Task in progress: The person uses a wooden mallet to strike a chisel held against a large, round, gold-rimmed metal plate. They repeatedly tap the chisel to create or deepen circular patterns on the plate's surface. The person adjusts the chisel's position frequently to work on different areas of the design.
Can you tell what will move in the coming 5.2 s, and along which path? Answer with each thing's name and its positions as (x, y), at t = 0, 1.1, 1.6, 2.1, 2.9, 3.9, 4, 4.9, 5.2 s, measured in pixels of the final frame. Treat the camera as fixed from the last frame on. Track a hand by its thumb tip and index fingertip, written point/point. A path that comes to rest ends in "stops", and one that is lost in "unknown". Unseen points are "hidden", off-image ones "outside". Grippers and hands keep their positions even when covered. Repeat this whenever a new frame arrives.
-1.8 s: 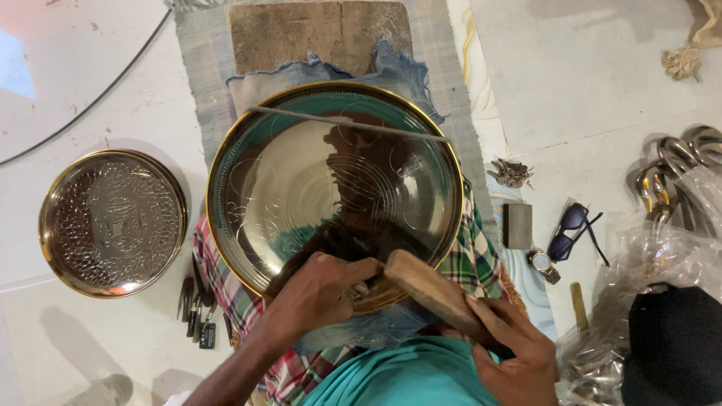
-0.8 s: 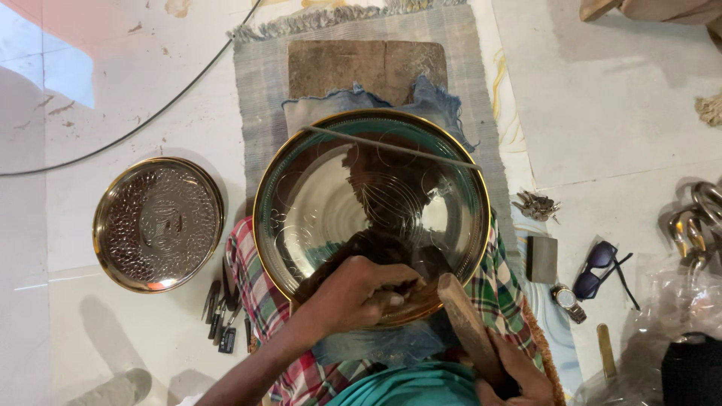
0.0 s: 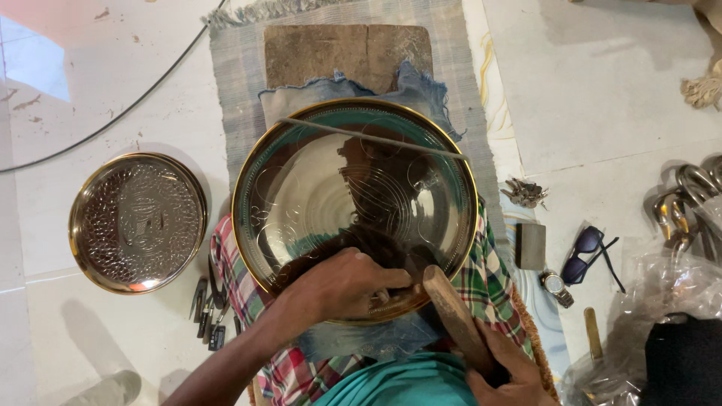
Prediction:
wooden mallet stick: (460, 325) (465, 281) (421, 267) (451, 258) (428, 236) (472, 285) (457, 292) (489, 327) (459, 308)
small metal chisel: (389, 292) (382, 286) (358, 287) (361, 304) (367, 280) (390, 285) (389, 287) (401, 295) (392, 287)
left hand: (378, 300)/(410, 283) (365, 300)/(389, 273) (354, 289)/(350, 272) (356, 292)/(354, 280) (360, 292)/(370, 282) (372, 299)/(394, 280) (378, 301)/(393, 281) (393, 297)/(415, 288) (384, 296)/(410, 277)
right hand: (470, 369)/(478, 322) (492, 327)/(492, 275) (463, 312)/(434, 248) (469, 296)/(387, 250) (464, 283)/(418, 209) (477, 330)/(485, 272) (480, 342)/(479, 287) (475, 352)/(508, 319) (474, 347)/(481, 308)

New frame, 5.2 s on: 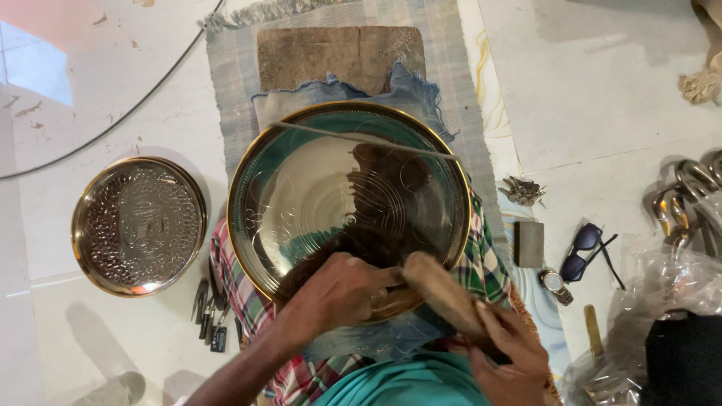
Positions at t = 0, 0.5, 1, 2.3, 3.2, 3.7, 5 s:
wooden mallet stick: (457, 307) (449, 269) (428, 256) (407, 241) (452, 269) (488, 320) (416, 240)
small metal chisel: (389, 286) (369, 285) (350, 285) (372, 281) (387, 282) (399, 291) (361, 285)
left hand: (381, 296)/(407, 277) (363, 302)/(375, 265) (352, 288)/(354, 279) (358, 294)/(372, 277) (367, 299)/(392, 264) (399, 294)/(415, 281) (350, 298)/(355, 273)
right hand: (472, 346)/(478, 306) (479, 303)/(433, 247) (458, 289)/(394, 229) (447, 277)/(414, 213) (468, 318)/(469, 261) (480, 352)/(505, 316) (451, 269)/(387, 210)

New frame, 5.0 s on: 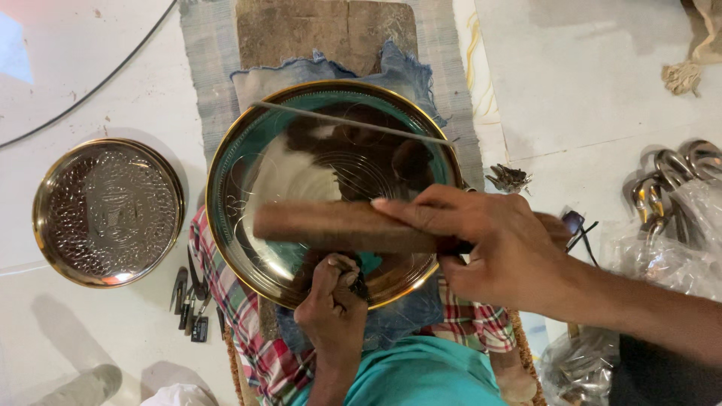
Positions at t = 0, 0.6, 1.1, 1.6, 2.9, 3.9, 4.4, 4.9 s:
wooden mallet stick: (406, 228) (397, 232) (396, 227) (433, 235) (467, 307) (445, 227) (441, 233) (417, 244)
small metal chisel: (347, 273) (346, 277) (351, 271) (358, 263) (383, 272) (347, 282) (349, 289) (350, 268)
left hand: (337, 286)/(342, 262) (338, 274)/(328, 255) (341, 275)/(347, 261) (346, 278)/(357, 258) (373, 272)/(403, 262) (333, 277)/(326, 251) (339, 278)/(330, 257) (339, 281)/(346, 257)
right hand: (441, 257)/(377, 196) (431, 257)/(358, 204) (434, 251)/(361, 202) (464, 274)/(409, 206) (469, 329)/(497, 298) (447, 266)/(370, 223) (455, 271)/(370, 229) (467, 286)/(433, 218)

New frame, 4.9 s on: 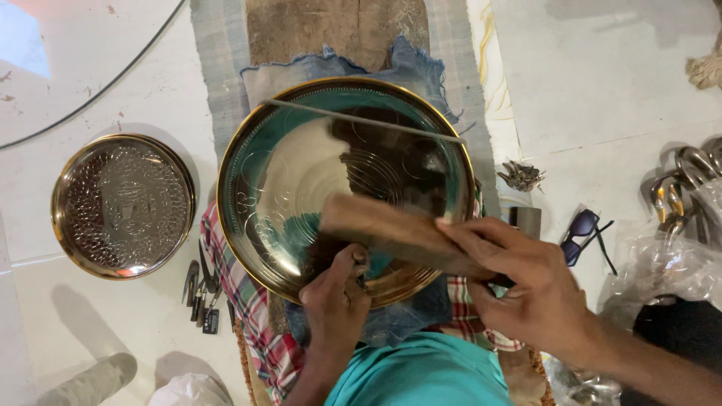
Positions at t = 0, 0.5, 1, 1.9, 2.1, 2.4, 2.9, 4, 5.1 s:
wooden mallet stick: (426, 242) (458, 272) (451, 249) (428, 228) (481, 265) (450, 279) (401, 233) (456, 272) (485, 293)
small metal chisel: (359, 265) (367, 251) (371, 255) (311, 261) (336, 259) (356, 275) (359, 277) (390, 276) (397, 277)
left hand: (347, 277)/(354, 254) (343, 267)/(371, 242) (348, 274)/(371, 244) (329, 264)/(320, 253) (352, 268)/(344, 249) (363, 282)/(365, 265) (357, 281)/(355, 261) (368, 292)/(397, 269) (370, 295)/(403, 268)
right hand: (478, 285)/(444, 216) (469, 320)/(472, 265) (477, 294)/(477, 237) (438, 282)/(438, 241) (460, 320)/(465, 271) (453, 322)/(462, 263) (433, 271)/(375, 204) (483, 320)/(476, 263) (487, 335)/(509, 282)

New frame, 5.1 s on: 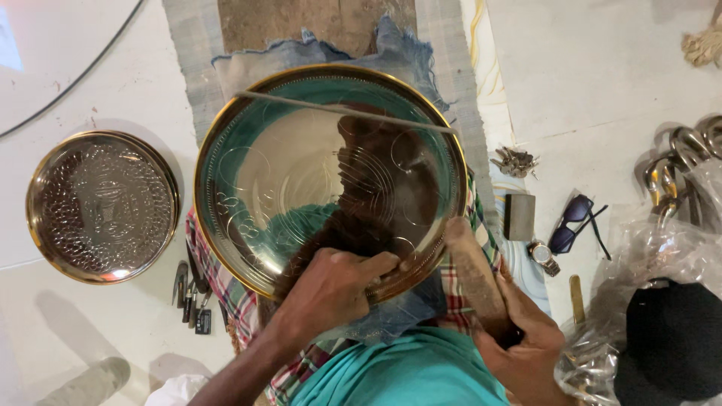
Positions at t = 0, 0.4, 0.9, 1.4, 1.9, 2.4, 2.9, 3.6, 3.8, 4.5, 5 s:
wooden mallet stick: (479, 284) (524, 202) (506, 196) (474, 222) (382, 224) (395, 205) (445, 216) (470, 285) (463, 286) (468, 224) (460, 245)
small metal chisel: (389, 272) (222, 273) (200, 235) (337, 262) (341, 272) (342, 267) (370, 256) (385, 269) (383, 271) (370, 261) (371, 266)
left hand: (363, 290)/(395, 262) (242, 259)/(227, 256) (218, 226)/(197, 221) (345, 271)/(336, 248) (340, 278)/(340, 266) (344, 283)/(344, 266) (355, 288)/(370, 255) (373, 284)/(395, 261) (374, 284)/(390, 264) (351, 293)/(371, 251) (342, 288)/(369, 258)
right hand: (483, 326)/(504, 272) (475, 241)/(487, 214) (454, 231)/(470, 203) (474, 272)/(481, 214) (421, 254)/(348, 204) (437, 234)/(351, 177) (490, 273)/(462, 202) (481, 335)/(488, 280) (487, 320)/(486, 280) (476, 269)/(480, 203) (471, 299)/(478, 238)

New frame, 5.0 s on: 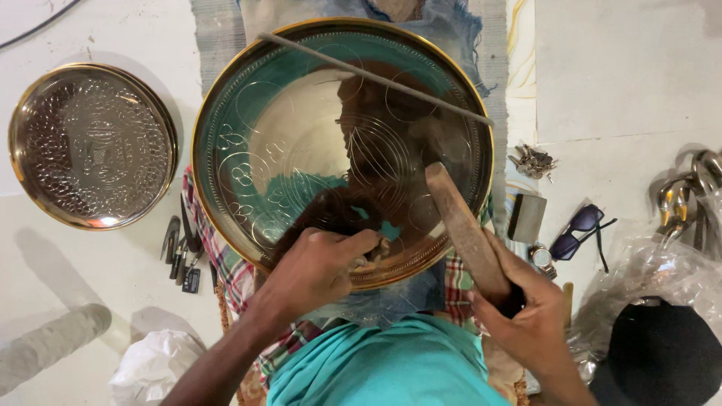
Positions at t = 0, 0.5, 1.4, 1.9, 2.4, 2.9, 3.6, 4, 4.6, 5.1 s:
wooden mallet stick: (472, 240) (480, 305) (424, 209) (409, 209) (375, 191) (439, 212) (401, 215) (377, 195) (456, 228) (472, 252)
small metal chisel: (377, 249) (382, 265) (343, 243) (336, 256) (337, 255) (343, 265) (340, 251) (343, 249) (362, 250) (382, 246)
left hand: (345, 267)/(377, 241) (356, 267)/(397, 252) (339, 271)/(337, 232) (332, 269)/(328, 248) (335, 268)/(335, 252) (338, 262)/(342, 248) (341, 261)/(339, 245) (340, 260)/(341, 245) (354, 263)/(367, 238) (359, 265)/(388, 237)
right hand: (473, 296)/(492, 236) (473, 333)/(499, 299) (460, 252)/(409, 168) (444, 242)/(365, 175) (418, 225)/(339, 150) (443, 230)/(363, 208) (424, 248)/(354, 190) (393, 225)/(336, 151) (480, 266)/(426, 208) (469, 299)/(486, 238)

